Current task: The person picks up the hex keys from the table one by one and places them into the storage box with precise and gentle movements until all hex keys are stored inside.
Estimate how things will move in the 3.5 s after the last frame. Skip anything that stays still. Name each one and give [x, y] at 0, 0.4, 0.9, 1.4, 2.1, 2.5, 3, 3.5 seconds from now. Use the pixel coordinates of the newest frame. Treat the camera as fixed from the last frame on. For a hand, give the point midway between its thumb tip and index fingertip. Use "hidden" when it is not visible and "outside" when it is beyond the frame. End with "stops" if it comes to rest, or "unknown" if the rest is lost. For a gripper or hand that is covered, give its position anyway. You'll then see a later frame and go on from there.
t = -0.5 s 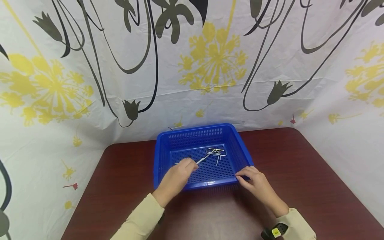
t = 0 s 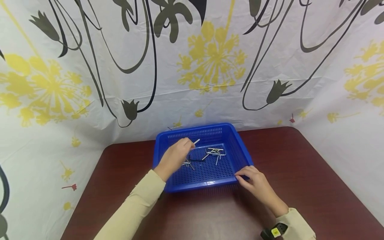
silver hex key: [196, 142] [196, 137] [194, 137] [191, 143] hidden hidden [194, 155] [194, 155]
left hand: [196, 148] [194, 142] [193, 142] [192, 145] [194, 155] [194, 158] stops

